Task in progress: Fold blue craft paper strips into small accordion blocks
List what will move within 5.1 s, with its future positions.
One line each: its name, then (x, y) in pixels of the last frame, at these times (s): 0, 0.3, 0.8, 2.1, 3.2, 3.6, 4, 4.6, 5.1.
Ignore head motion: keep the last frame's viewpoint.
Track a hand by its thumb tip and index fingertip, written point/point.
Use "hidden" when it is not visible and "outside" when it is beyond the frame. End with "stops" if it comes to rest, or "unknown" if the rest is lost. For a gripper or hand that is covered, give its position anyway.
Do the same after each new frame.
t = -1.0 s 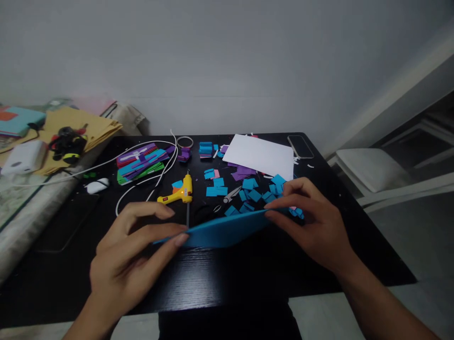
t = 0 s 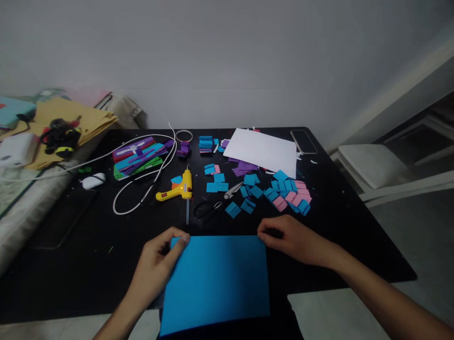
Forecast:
blue craft paper sheet: (218, 280) (219, 271) (224, 280) (230, 272) (231, 269) (234, 267) (230, 271) (222, 275) (223, 272)
left hand: (190, 234)/(188, 247) (193, 239)/(190, 231) (214, 262)/(221, 244) (223, 261)/(224, 239) (223, 260)/(224, 236) (223, 260)/(228, 233) (218, 262)/(219, 234) (194, 260)/(193, 239) (194, 260)/(192, 239)
right hand: (258, 235)/(262, 245) (250, 235)/(242, 232) (237, 260)/(221, 247) (235, 240)/(232, 242) (255, 225)/(258, 236) (262, 221)/(267, 231) (235, 239)/(237, 243) (217, 233)/(225, 237) (234, 227)/(243, 239)

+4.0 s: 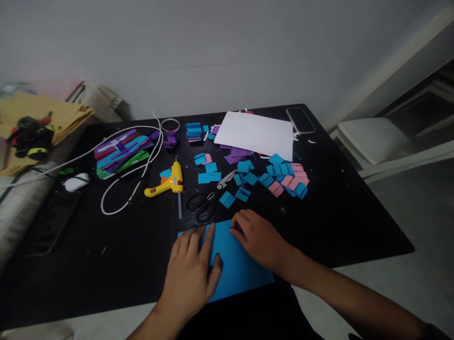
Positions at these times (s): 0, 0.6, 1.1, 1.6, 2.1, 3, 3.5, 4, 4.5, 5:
blue craft paper sheet: (227, 261) (219, 266) (220, 262) (221, 261) (223, 262) (220, 261) (221, 260) (227, 257) (232, 257) (233, 259)
left hand: (214, 253)/(214, 225) (189, 253)/(187, 232) (189, 253)/(187, 233) (192, 242)/(191, 230) (206, 227)/(203, 234) (199, 241)/(191, 232) (198, 240)/(194, 232) (206, 232)/(209, 223) (215, 238)/(211, 229) (218, 237)/(213, 228)
right hand: (231, 229)/(233, 233) (212, 225)/(221, 227) (230, 217)/(240, 228) (247, 215)/(258, 227) (235, 228)/(236, 227) (248, 263)/(238, 234) (248, 261)/(238, 235) (254, 244)/(242, 229) (252, 237)/(244, 216) (255, 224)/(247, 208)

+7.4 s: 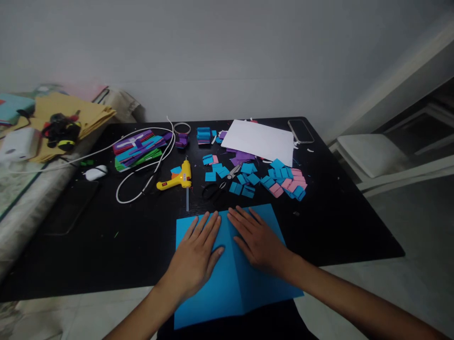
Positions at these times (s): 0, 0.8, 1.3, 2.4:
blue craft paper sheet: (233, 262) (233, 262) (234, 262) (208, 259)
right hand: (236, 237)/(226, 215) (237, 237)/(226, 212) (238, 236)/(227, 212) (241, 242)/(236, 214)

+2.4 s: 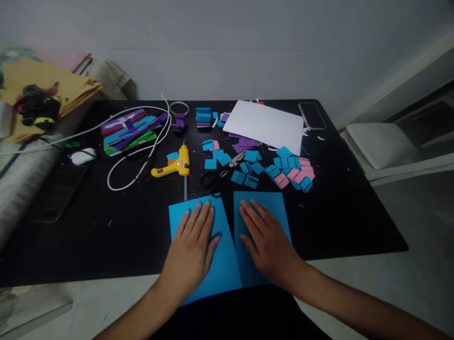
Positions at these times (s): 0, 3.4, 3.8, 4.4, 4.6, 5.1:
blue craft paper sheet: (207, 250) (126, 232) (127, 244) (145, 249) (153, 245) (200, 233)
blue paper half sheet: (261, 236) (269, 126) (274, 128) stops
left hand: (219, 237)/(216, 208) (177, 190)/(177, 204) (179, 196)/(181, 203) (185, 208)/(190, 206) (184, 207)/(189, 205) (201, 207)/(204, 200)
right hand: (242, 233)/(238, 205) (271, 129)/(268, 122) (284, 150)/(283, 142) (279, 148)/(280, 147) (285, 142)/(280, 142) (259, 150)/(253, 153)

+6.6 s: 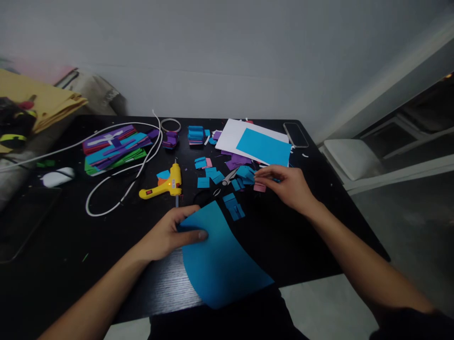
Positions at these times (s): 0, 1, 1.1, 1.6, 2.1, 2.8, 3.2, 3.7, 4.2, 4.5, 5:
blue craft paper sheet: (220, 258) (220, 257) (220, 253) (211, 238) (211, 258) (201, 257) (197, 252) (197, 250) (198, 253) stops
left hand: (207, 235)/(208, 228) (209, 231)/(208, 223) (211, 227)/(209, 218) (187, 210)/(202, 203) (196, 233)/(212, 204) (225, 214)/(215, 213) (220, 216)/(210, 219) (218, 220)/(208, 221) (219, 221)/(212, 222) (219, 220)/(213, 222) (220, 218)/(217, 220)
right hand: (254, 178)/(254, 176) (250, 176)/(244, 171) (228, 199)/(224, 197) (227, 194)/(226, 196) (215, 218)/(225, 221) (222, 211)/(225, 219) (218, 223)/(221, 219) (222, 221)/(221, 212) stops

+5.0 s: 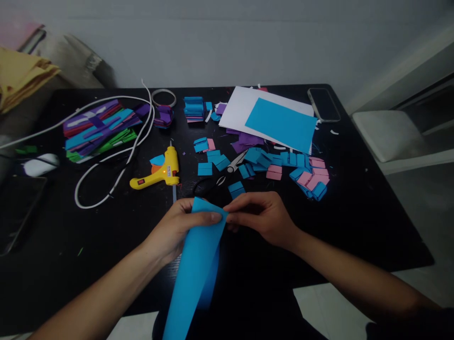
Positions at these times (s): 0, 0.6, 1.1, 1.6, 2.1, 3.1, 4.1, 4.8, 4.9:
blue craft paper sheet: (196, 264) (198, 264) (202, 261) (206, 263) (203, 267) (248, 246) (252, 253) (256, 252) (257, 253)
left hand: (224, 216)/(220, 216) (223, 207)/(218, 212) (206, 190)/(205, 204) (209, 197)/(208, 206) (220, 214)/(217, 226) (215, 207)/(210, 192) (222, 221)/(225, 206) (222, 223)/(228, 211) (221, 223)/(228, 211)
right hand: (225, 221)/(225, 212) (224, 210)/(228, 218) (229, 201)/(234, 212) (237, 200)/(243, 208) (227, 192)/(234, 199) (225, 224)/(226, 211) (227, 215)/(230, 209) (226, 216)/(228, 206) (226, 217)/(228, 205)

